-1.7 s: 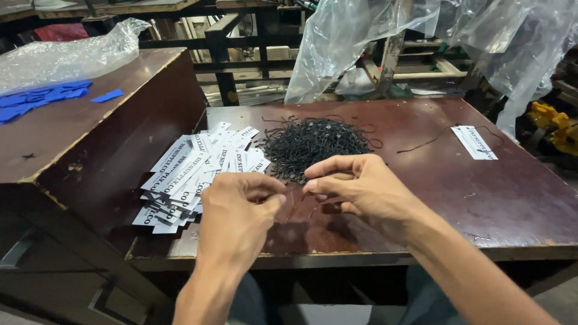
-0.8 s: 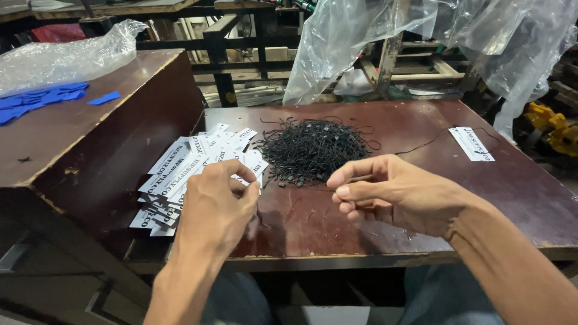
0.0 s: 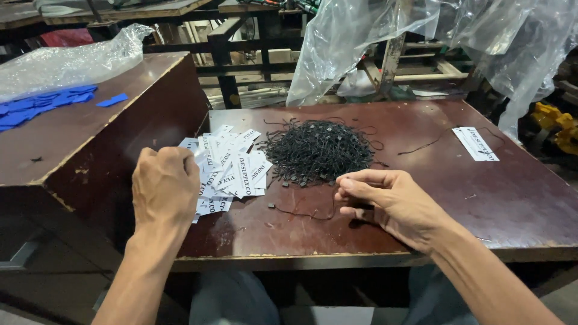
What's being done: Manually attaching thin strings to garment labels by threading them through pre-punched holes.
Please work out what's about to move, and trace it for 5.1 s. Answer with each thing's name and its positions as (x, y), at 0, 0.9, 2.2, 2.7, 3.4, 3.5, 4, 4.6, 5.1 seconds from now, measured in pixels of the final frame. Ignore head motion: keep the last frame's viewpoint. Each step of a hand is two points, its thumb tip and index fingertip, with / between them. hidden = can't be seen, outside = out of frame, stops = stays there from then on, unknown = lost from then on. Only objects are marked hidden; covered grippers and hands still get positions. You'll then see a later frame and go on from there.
white printed garment label: hidden (300, 178) (303, 211) (311, 212) (301, 197) (300, 193) (320, 185) (344, 175) (439, 142)
thin black string: (312, 215) (317, 206) (321, 188) (323, 192) (283, 173) (279, 168) (277, 164) (274, 165) (386, 150)
left hand: (186, 166)/(192, 169) (301, 193)/(310, 171) (308, 187)/(321, 178) (312, 184)/(318, 174) (282, 178)/(285, 166) (280, 178)/(281, 165) (256, 173)/(253, 166) (219, 178)/(214, 174) (256, 201)/(254, 196)
right hand: (345, 184)/(337, 181) (321, 185)/(322, 181) (309, 187)/(308, 191) (316, 177)/(308, 187) (320, 182)/(318, 184) (312, 198)/(313, 189) (334, 198)/(334, 187) (358, 188)/(361, 178) (457, 160)/(457, 149)

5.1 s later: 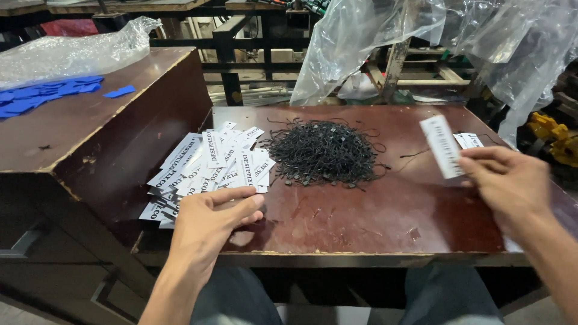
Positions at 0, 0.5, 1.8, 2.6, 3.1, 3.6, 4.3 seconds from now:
white printed garment label: (443, 146) (474, 150) stops
thin black string: (390, 152) (455, 146) hidden hidden hidden hidden hidden
thin black string: hidden hidden hidden (315, 162) (332, 148) (318, 133) (315, 130)
left hand: (263, 198)/(259, 193) (260, 202)/(259, 198) (267, 195)/(275, 190) (321, 175)/(311, 152) (305, 187)/(304, 181) (301, 189)/(302, 182) (310, 135)/(310, 125)
right hand: (459, 165)/(460, 154) (504, 153)/(505, 146) (319, 171)/(315, 168) (319, 168)/(314, 151) (333, 143)/(328, 137) (319, 128)/(317, 125) (319, 127)/(317, 123)

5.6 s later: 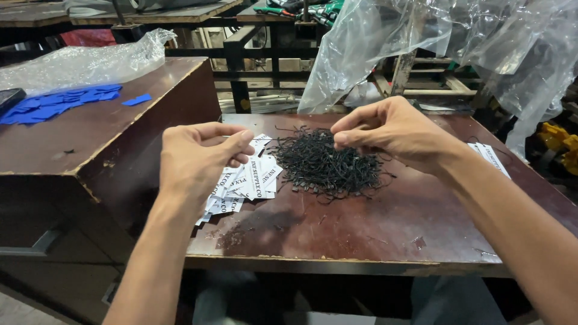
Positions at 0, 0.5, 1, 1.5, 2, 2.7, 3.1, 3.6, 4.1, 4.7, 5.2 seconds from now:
white printed garment label: hidden hidden hidden hidden hidden (304, 151) (304, 151) (309, 153) (338, 144) (329, 169) (344, 172)
thin black string: (294, 140) (299, 169) (305, 216) (310, 214) (307, 212) (302, 207) (301, 207) (299, 212) (296, 208) (291, 204) (301, 167)
left hand: (248, 134)/(248, 130) (248, 161)/(241, 152) (315, 180)/(300, 175) (242, 170)/(231, 159) (228, 151)/(239, 157) (308, 170)/(304, 152) (304, 167)/(310, 155) (308, 170)/(317, 166) (305, 166)/(312, 156) (287, 162)/(292, 155) (255, 151)/(254, 142)
right hand: (339, 140)/(333, 132) (350, 174)/(344, 162) (297, 196)/(288, 169) (315, 182)/(310, 182) (309, 172)/(305, 178) (305, 161)/(304, 163) (305, 159)/(304, 165) (311, 149)/(311, 156) (318, 161)/(320, 167) (345, 172)/(347, 171) (359, 176)/(360, 173)

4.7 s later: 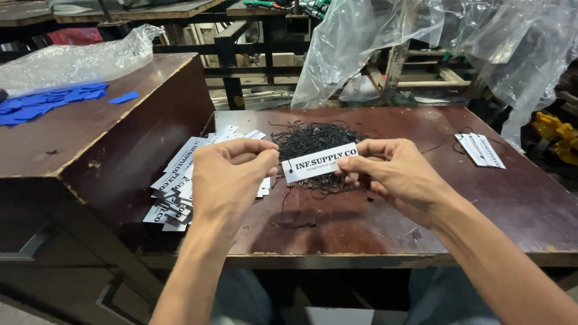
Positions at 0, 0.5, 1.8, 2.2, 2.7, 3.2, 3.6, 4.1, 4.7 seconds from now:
white printed garment label: (321, 163) (336, 166) (443, 128) (497, 136) (479, 149) stops
thin black string: (284, 200) (294, 163) (420, 105) (481, 128) (461, 146) hidden hidden hidden hidden
thin black string: hidden hidden hidden hidden hidden hidden hidden (319, 151) (325, 119)
left hand: (278, 158)/(284, 150) (245, 147)/(245, 138) (274, 211)/(273, 190) (268, 216)/(272, 205) (268, 217)/(273, 211) (267, 217)/(273, 207) (267, 219)/(273, 207) (266, 220)/(274, 210) (267, 203)/(269, 190)
right hand: (339, 166)/(340, 165) (353, 169)/(354, 167) (463, 143)/(461, 133) (509, 156)/(517, 142) (482, 141)/(484, 143) (337, 159)/(335, 161) (315, 149)/(317, 151) (317, 144)/(318, 147) (333, 108)/(332, 113)

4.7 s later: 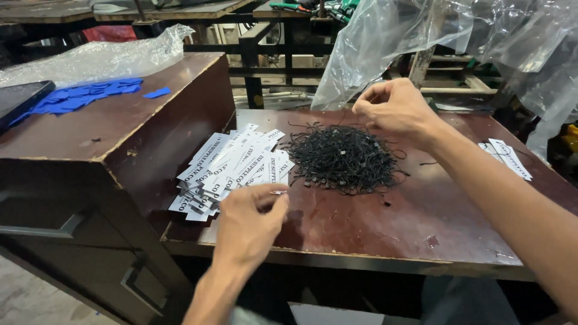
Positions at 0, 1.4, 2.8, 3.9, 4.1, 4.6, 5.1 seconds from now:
white printed garment label: hidden hidden hidden (295, 131) (300, 133) (304, 139) (305, 141)
thin black string: (348, 121) (334, 121) (340, 125) (332, 132) (331, 128) (331, 122) (324, 120)
left hand: (288, 200)/(289, 187) (301, 132)/(304, 113) (256, 152)/(255, 145) (302, 131)/(309, 125) (313, 120)/(316, 126) (319, 122)/(323, 129) (319, 124)/(323, 131)
right hand: (356, 111)/(354, 116) (368, 121)/(362, 113) (332, 104)/(331, 103) (333, 124)/(330, 119) (331, 124)/(328, 119) (326, 116)/(323, 118) (332, 126)/(319, 125)

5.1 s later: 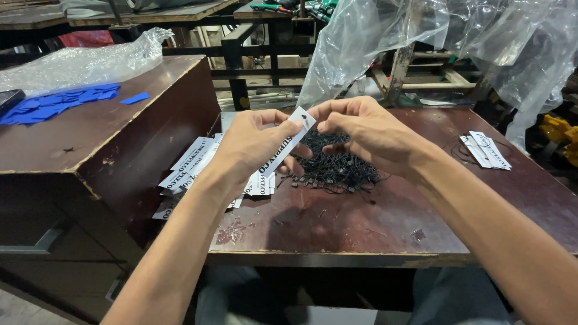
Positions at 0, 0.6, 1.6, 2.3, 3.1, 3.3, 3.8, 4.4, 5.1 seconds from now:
white printed garment label: (288, 142) (290, 144) (299, 142) (293, 133) (269, 125) (262, 125) (241, 128) (235, 126) (291, 112)
thin black string: (306, 120) (310, 121) (312, 110) (307, 103) (293, 101) (289, 109) (279, 122) (274, 131) (294, 91)
left hand: (301, 125)/(306, 131) (302, 133)/(305, 133) (294, 138)/(294, 130) (287, 130)/(287, 124) (266, 122)/(263, 117) (257, 120)/(253, 117) (238, 124)/(232, 121) (229, 125)/(226, 122) (293, 106)/(284, 105)
right hand: (314, 126)/(302, 125) (315, 118)/(309, 120) (319, 103)/(315, 104) (325, 100)/(321, 102) (330, 112)/(326, 113) (329, 116)/(324, 117) (329, 125)/(325, 127) (337, 142)/(334, 144) (312, 143)/(311, 129)

